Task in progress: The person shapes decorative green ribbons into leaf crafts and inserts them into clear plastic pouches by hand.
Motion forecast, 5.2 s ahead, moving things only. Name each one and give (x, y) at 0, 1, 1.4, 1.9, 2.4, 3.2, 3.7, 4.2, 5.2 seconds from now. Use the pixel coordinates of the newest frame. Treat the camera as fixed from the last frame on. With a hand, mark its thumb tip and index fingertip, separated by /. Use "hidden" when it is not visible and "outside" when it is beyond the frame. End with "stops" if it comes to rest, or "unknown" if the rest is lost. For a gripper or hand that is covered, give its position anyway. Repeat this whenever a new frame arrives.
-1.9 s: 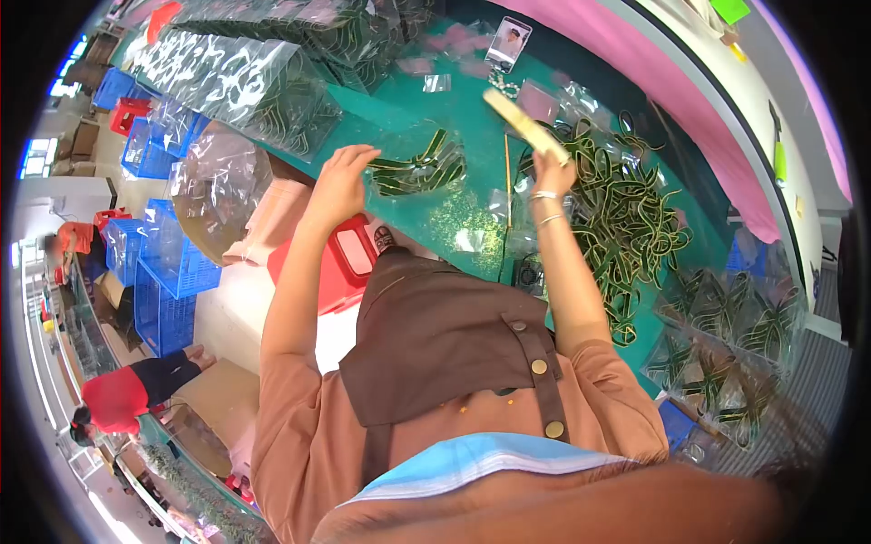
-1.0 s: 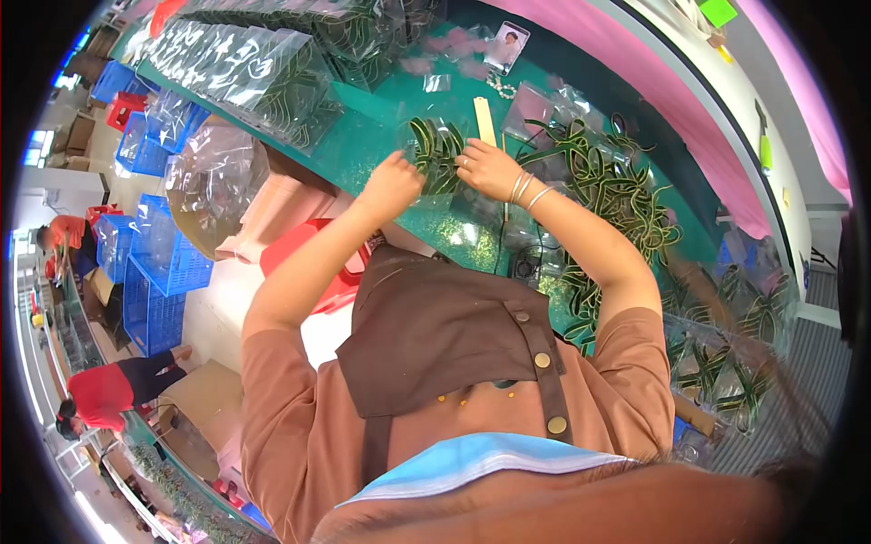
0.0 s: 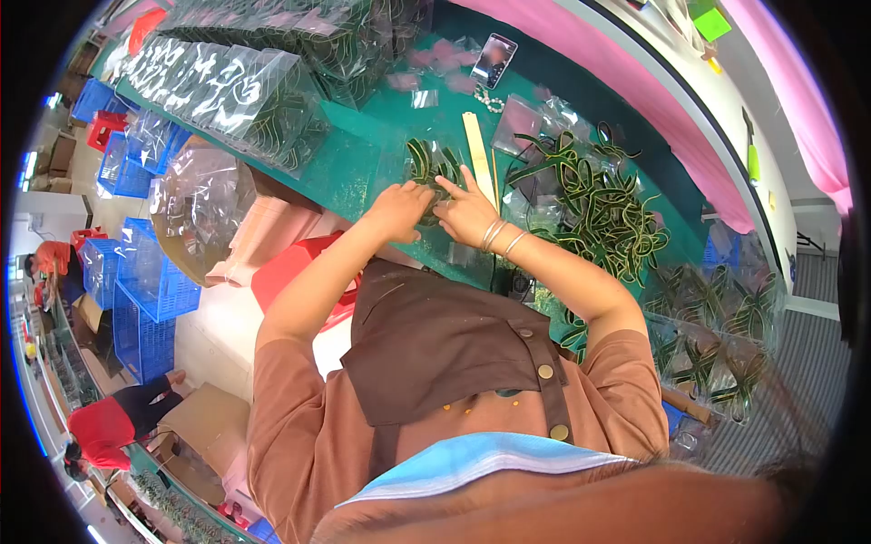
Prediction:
left hand: (426, 230)/(444, 191) (419, 227)/(441, 196) (421, 230)/(444, 206) (418, 232)/(441, 215) (428, 233)/(429, 217) (422, 224)/(420, 217) (424, 217)/(420, 215) (417, 234)/(416, 224) (417, 231)/(412, 222)
right hand: (458, 223)/(456, 216) (457, 228)/(455, 208) (455, 232)/(461, 209) (450, 228)/(445, 213) (449, 226)/(451, 217) (453, 214)/(454, 218) (453, 213)/(455, 213) (457, 221)/(438, 208) (452, 226)/(443, 211)

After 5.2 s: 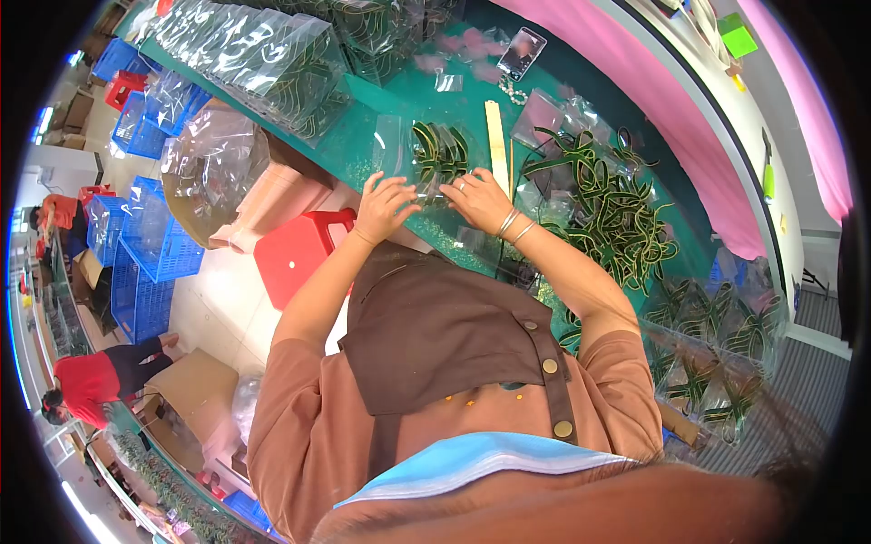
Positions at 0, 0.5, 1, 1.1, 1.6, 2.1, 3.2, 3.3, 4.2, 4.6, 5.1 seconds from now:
clear plastic pouch with green ribbon leaves: (437, 159) (438, 160) (439, 162) (439, 162) (441, 160) (424, 156) (410, 148) stops
left hand: (428, 206)/(424, 196) (429, 205)/(425, 200) (441, 202)/(443, 197) (439, 202)/(443, 197) (469, 201)/(468, 187) (391, 170)/(398, 163) (417, 194)/(424, 183) (417, 192)/(423, 185) (426, 191)/(423, 187) (425, 186)/(419, 188) (425, 174)/(418, 172)
right hand: (464, 204)/(456, 188) (466, 204)/(457, 191) (463, 202)/(459, 193) (462, 204)/(459, 195) (476, 209)/(472, 203) (491, 174)/(468, 161) (462, 187)/(443, 178) (461, 187)/(442, 177) (451, 189)/(449, 180) (453, 184)/(452, 179) (453, 177)/(452, 169)

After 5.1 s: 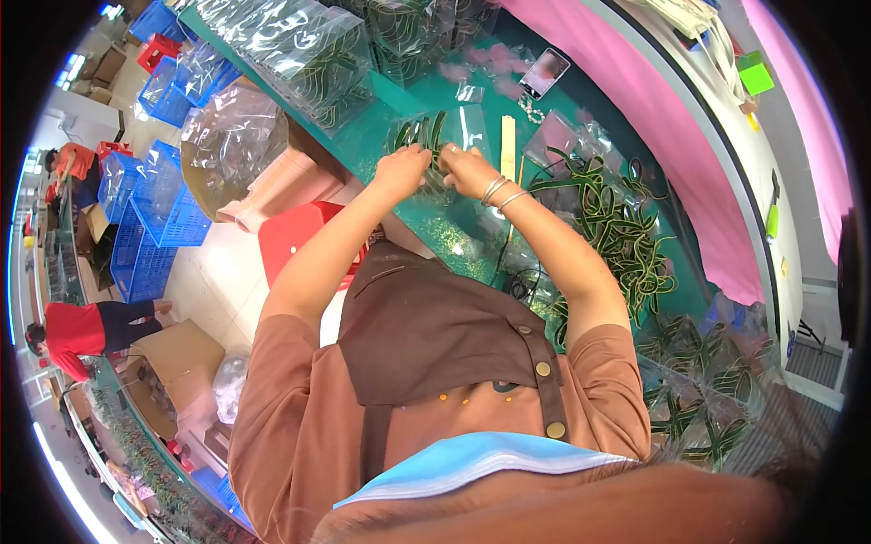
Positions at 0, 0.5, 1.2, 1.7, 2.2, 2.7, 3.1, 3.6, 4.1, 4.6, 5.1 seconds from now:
left hand: (433, 175)/(426, 172) (421, 197)/(421, 187) (441, 190)/(438, 184) (447, 192)/(448, 182) (472, 189)/(465, 174) (435, 191)/(436, 175) (400, 191)/(407, 177) (398, 179)/(401, 172) stops
right hand: (459, 181)/(460, 174) (466, 190)/(455, 180) (464, 192)/(456, 180) (466, 190)/(461, 179) (468, 146)/(457, 139) (470, 143)/(470, 140) (474, 185)/(470, 173) (464, 160)/(457, 158) (468, 167)/(465, 149) (468, 170)/(462, 151) (479, 160)/(468, 154)

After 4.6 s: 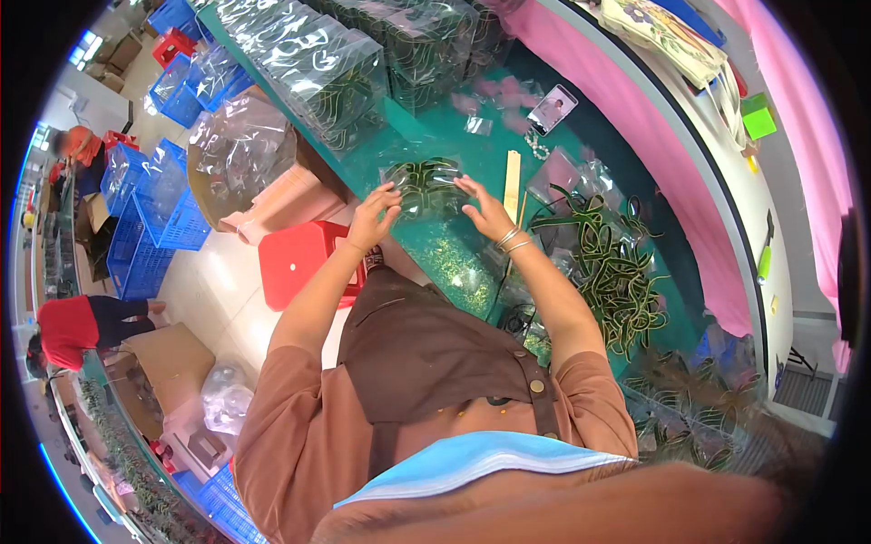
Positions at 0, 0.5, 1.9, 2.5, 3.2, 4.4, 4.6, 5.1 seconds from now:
left hand: (407, 206)/(409, 200) (408, 207)/(409, 200) (409, 204)/(408, 200) (409, 203)/(408, 200) (409, 206)/(409, 199) (407, 190)/(400, 177) (411, 207)/(410, 196) (408, 210)/(407, 199)
right hand: (474, 206)/(470, 186) (485, 195)/(475, 189) (481, 186)/(480, 189) (476, 188)/(485, 194) (480, 197)/(471, 191) (465, 190)/(464, 183) (467, 200)/(464, 187) (466, 200)/(465, 188)

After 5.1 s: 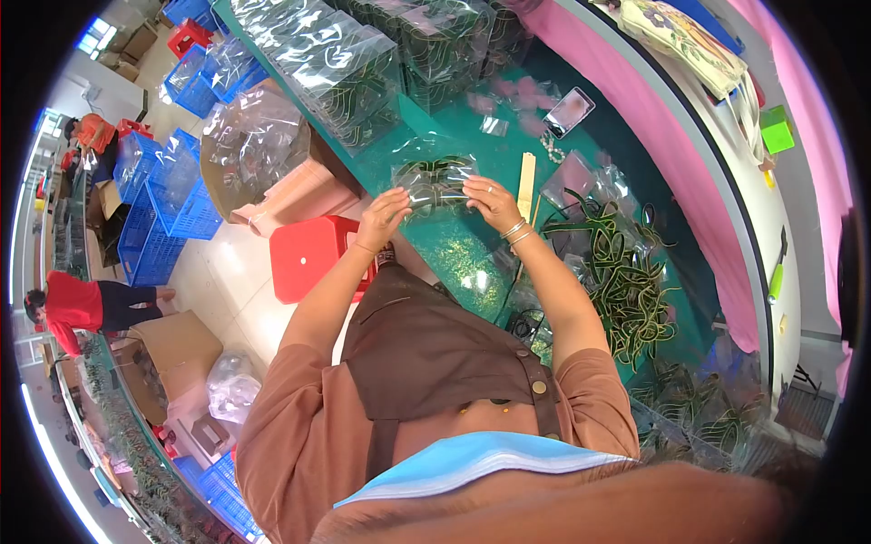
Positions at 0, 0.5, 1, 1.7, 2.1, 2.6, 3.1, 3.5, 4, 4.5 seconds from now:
clear plastic pouch with green ribbon leaves: (435, 177) (434, 177) (434, 177) (433, 179) (450, 175) (467, 184) (456, 191) stops
left hand: (419, 210)/(418, 199) (432, 209)/(431, 201) (446, 206)/(445, 198) (488, 209)/(488, 179) (483, 220)/(489, 199) (471, 231)/(466, 211) (430, 204)/(432, 200) (433, 191)/(433, 195) (431, 197)/(431, 204) (433, 201)/(433, 202)
right hand: (478, 202)/(477, 190) (471, 204)/(470, 191) (481, 200)/(477, 184) (485, 197)/(482, 193) (537, 209)/(531, 197) (513, 188)/(514, 181) (494, 210)/(492, 209) (496, 198)/(493, 200) (495, 201)/(490, 200) (488, 206)/(480, 203)

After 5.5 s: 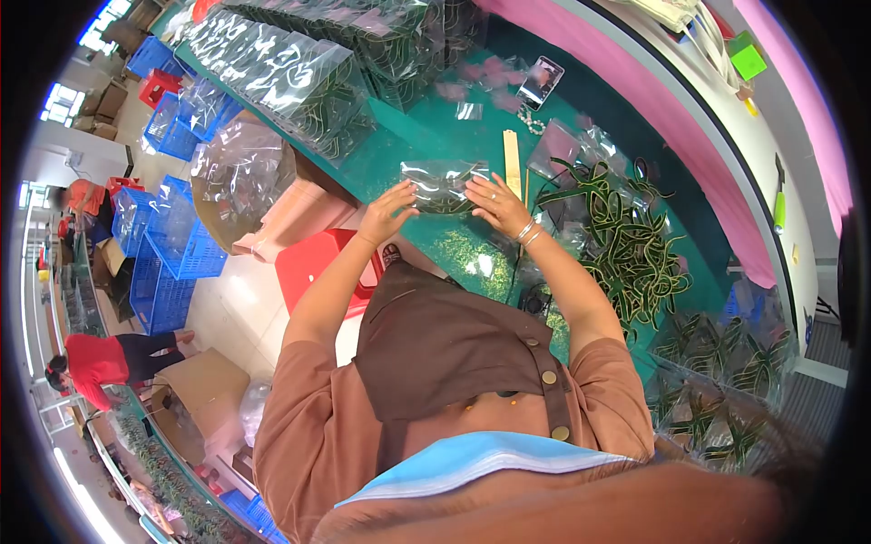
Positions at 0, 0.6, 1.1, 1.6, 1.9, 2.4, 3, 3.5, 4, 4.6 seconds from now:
left hand: (426, 211)/(425, 197) (433, 210)/(433, 198) (445, 212)/(445, 201) (464, 210)/(465, 199) (466, 210)/(466, 202) (475, 212)/(472, 199) (450, 214)/(441, 155) (448, 220)/(429, 165) (459, 217)/(442, 161) (459, 218)/(443, 164)
right hand: (487, 211)/(478, 191) (485, 209)/(478, 193) (481, 212)/(476, 196) (489, 210)/(487, 200) (488, 211)/(482, 196) (488, 211)/(488, 203) (478, 186)/(486, 153) (473, 188)/(486, 158) (462, 195)/(462, 185) (463, 191)/(461, 182)

